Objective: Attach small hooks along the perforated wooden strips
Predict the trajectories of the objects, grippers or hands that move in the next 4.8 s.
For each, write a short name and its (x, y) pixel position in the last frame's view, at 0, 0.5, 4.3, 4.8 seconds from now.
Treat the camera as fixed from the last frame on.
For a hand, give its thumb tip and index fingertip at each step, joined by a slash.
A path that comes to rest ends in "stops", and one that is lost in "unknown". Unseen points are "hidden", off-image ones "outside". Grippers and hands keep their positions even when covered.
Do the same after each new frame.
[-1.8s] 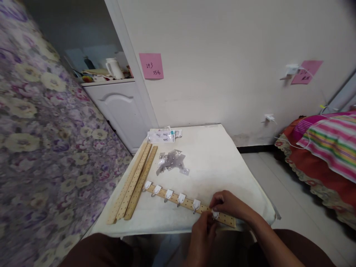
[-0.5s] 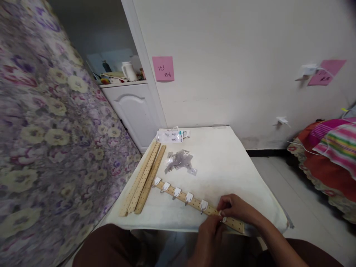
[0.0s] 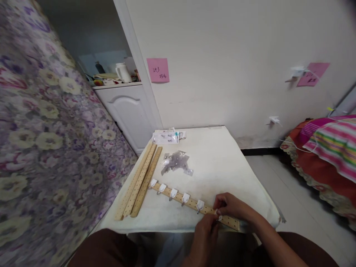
perforated wooden strip with white hooks: (192, 203) (193, 202) (237, 161) (236, 162)
small white hook: (219, 217) (219, 214) (246, 176) (244, 177)
left hand: (215, 226)/(221, 221) (216, 227)/(218, 213) unknown
right hand: (220, 215)/(215, 211) (220, 208)/(215, 206) (245, 184)/(253, 183) (247, 187)/(254, 185)

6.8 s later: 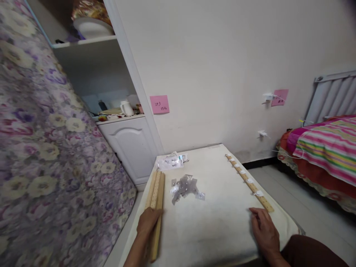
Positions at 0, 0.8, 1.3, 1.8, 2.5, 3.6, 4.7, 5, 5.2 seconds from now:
perforated wooden strip: (159, 213) (199, 220) (214, 244) (208, 239) (208, 237) (203, 237) (209, 235) stops
left hand: (160, 210)/(157, 215) (199, 232)/(198, 238) (164, 240)/(162, 229) (162, 253)/(164, 237) (165, 255)/(162, 241) (164, 256)/(161, 243) (168, 249)/(169, 237) stops
right hand: (253, 216)/(251, 211) (231, 250)/(222, 238) (250, 248)/(240, 241) (248, 244)/(239, 228) (252, 235)/(245, 220) (221, 202)/(219, 199) (208, 199)/(209, 199) (211, 199)/(212, 199) (209, 204)/(210, 203)

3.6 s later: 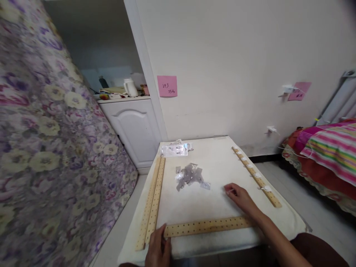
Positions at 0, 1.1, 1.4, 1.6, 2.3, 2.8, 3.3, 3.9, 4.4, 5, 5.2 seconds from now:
perforated wooden strip: (211, 225) (216, 223) (216, 223) (216, 223) (214, 223) (221, 228) stops
clear adhesive hook: (205, 185) (209, 187) (213, 186) (211, 191) (191, 203) (188, 213) (186, 221) (182, 224) (171, 228) (169, 227) (169, 226)
left hand: (169, 238)/(166, 225) (173, 232)/(173, 221) (173, 232)/(173, 219) (173, 232)/(173, 220) (169, 234)/(168, 227) (184, 222)/(184, 212) (182, 224)/(183, 220) (179, 233)/(176, 224) (171, 237)/(167, 230) stops
right hand: (228, 192)/(226, 190) (214, 188)/(214, 188) (218, 188)/(219, 189) (216, 193)/(218, 193) (195, 206)/(197, 205) (193, 217)/(192, 214) (188, 224)/(187, 219) (184, 226)/(183, 219) (179, 224)/(172, 219) (175, 221)/(169, 217) (174, 221)/(168, 217)

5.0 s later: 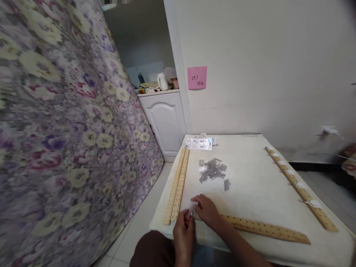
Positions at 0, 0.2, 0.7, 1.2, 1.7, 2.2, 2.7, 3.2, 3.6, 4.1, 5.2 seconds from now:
clear adhesive hook: (227, 185) (227, 185) (227, 185) (227, 185) (227, 185) (227, 185) (227, 185) (227, 185) (227, 183) (232, 193) (225, 227)
left hand: (192, 216)/(190, 212) (193, 217)/(191, 212) (193, 217)/(190, 212) (193, 216)/(191, 212) (194, 217)/(193, 213) (194, 216)/(193, 215) (193, 219)/(188, 212) (209, 232)/(209, 220) (208, 231)/(208, 218) (220, 232)/(219, 224) (222, 227)/(221, 225)
right hand: (198, 206)/(192, 201) (197, 206)/(192, 201) (197, 208)/(192, 201) (196, 212)/(192, 202) (196, 212)/(192, 202) (196, 212)/(192, 203) (204, 214)/(201, 201) (236, 202)/(233, 200) (232, 183)/(228, 179) (236, 193)/(233, 192) (226, 212)/(224, 216)

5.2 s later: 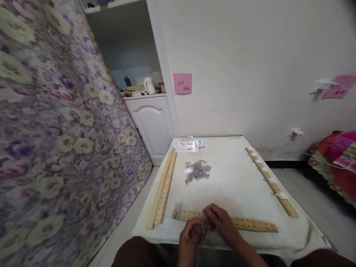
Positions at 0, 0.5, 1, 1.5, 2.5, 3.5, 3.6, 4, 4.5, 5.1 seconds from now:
clear adhesive hook: (204, 226) (201, 220) (195, 214) (192, 215) (192, 215) (193, 213) stops
left hand: (202, 226)/(202, 225) (205, 231)/(198, 219) (194, 228)/(188, 222) (193, 231)/(189, 222) (193, 234)/(195, 219) (193, 224)/(196, 222) (193, 224)/(196, 223) (193, 223)/(196, 224) (193, 223)/(196, 224) (193, 223)/(195, 221)
right hand: (206, 212)/(205, 216) (206, 214)/(203, 210) (199, 212)/(194, 207) (196, 211)/(192, 207) (197, 211)/(193, 207) (198, 221)/(193, 207) (198, 220)/(193, 208) (198, 216)/(192, 207) (198, 216)/(193, 207) (199, 212)/(195, 203)

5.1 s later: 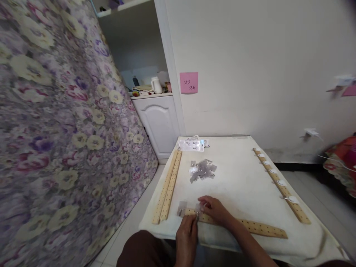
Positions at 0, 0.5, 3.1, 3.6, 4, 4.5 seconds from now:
perforated wooden strip: (237, 223) (231, 222) (219, 215) stops
clear adhesive hook: (199, 211) (192, 205) (192, 205) (192, 205) (192, 205) hidden
clear adhesive hook: hidden hidden (219, 183) (209, 198) (211, 197) (223, 187)
right hand: (203, 210)/(199, 201) (226, 227)/(220, 218) (224, 189)/(227, 193) (214, 211)/(217, 213) (214, 206)/(217, 212) (225, 190)/(226, 194)

